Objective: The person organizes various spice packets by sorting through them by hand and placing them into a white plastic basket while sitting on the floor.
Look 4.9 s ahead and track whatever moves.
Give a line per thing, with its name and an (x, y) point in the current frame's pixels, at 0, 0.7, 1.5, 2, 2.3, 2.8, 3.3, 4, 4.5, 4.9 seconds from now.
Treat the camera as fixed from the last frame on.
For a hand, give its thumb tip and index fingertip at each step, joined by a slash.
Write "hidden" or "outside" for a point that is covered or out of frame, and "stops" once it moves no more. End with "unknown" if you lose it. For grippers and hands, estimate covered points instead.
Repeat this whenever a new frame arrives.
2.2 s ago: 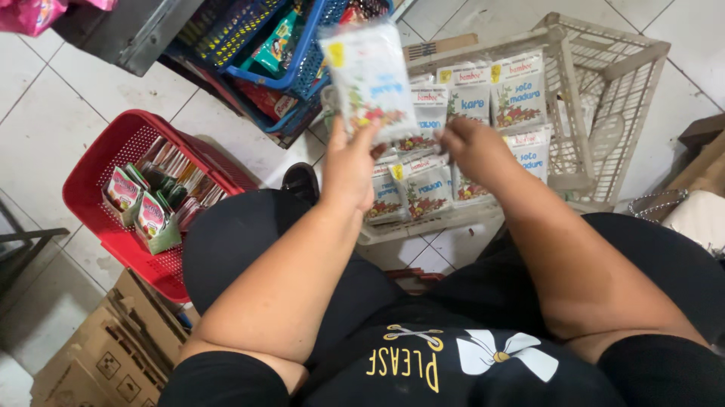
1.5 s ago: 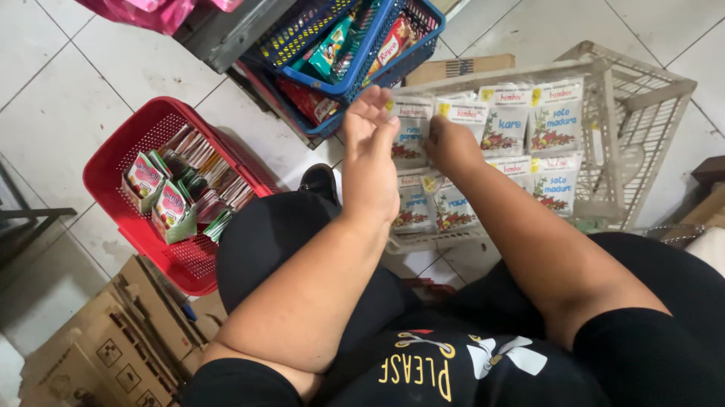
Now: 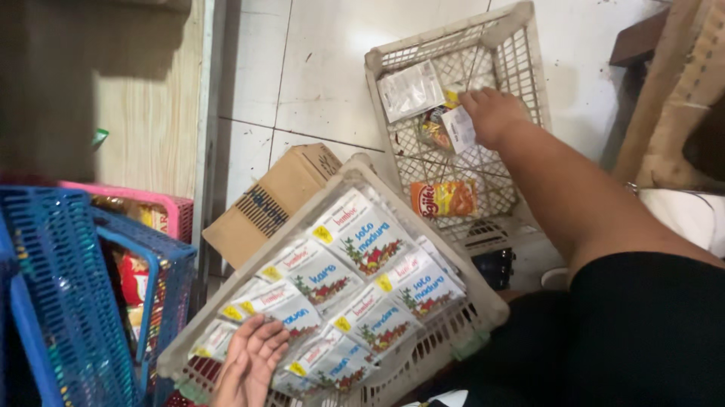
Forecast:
nasi goreng spice packet: (459, 128) (425, 98) (453, 126) hidden hidden outside outside outside outside outside
rendang spice packet: (410, 90) (410, 90) hidden hidden outside (267, 329) (267, 327) outside outside outside
left hand: (242, 349)/(260, 316) (241, 363)/(261, 325) (267, 399)/(280, 355) outside outside outside outside outside outside outside
right hand: (479, 126)/(463, 95) (432, 105)/(431, 100) (496, 122)/(498, 115) outside outside outside/(284, 405) outside/(275, 377) (301, 377)/(280, 355) (307, 386)/(302, 366) (304, 377)/(300, 363)

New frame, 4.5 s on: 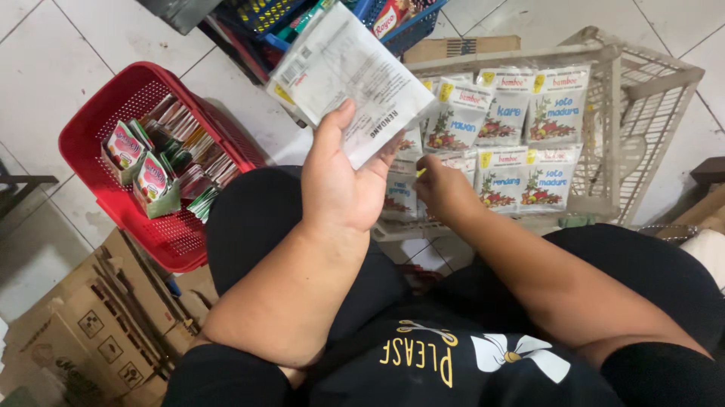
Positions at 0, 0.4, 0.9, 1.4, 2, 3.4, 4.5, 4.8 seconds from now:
rendang spice packet: (356, 86) (362, 90) (404, 89) (437, 122) (528, 75) (462, 116) (486, 176) (500, 178)
soto ayam spice packet: (285, 90) (285, 93) (337, 75) (388, 85) (384, 84) (387, 77) (417, 90) (440, 99)
left hand: (344, 106)/(359, 86) (345, 109)/(362, 91) (366, 101)/(405, 90) (393, 111)/(425, 112) (368, 94)/(377, 86) (388, 102)/(381, 84) (405, 115)/(408, 100) (425, 133)/(435, 109)
right hand: (418, 186)/(423, 172) (421, 179)/(426, 168) (432, 168)/(427, 140) (490, 160)/(468, 148) (614, 80)/(602, 85) (491, 106)/(480, 102) (502, 174)/(519, 159) (512, 122)/(508, 113)

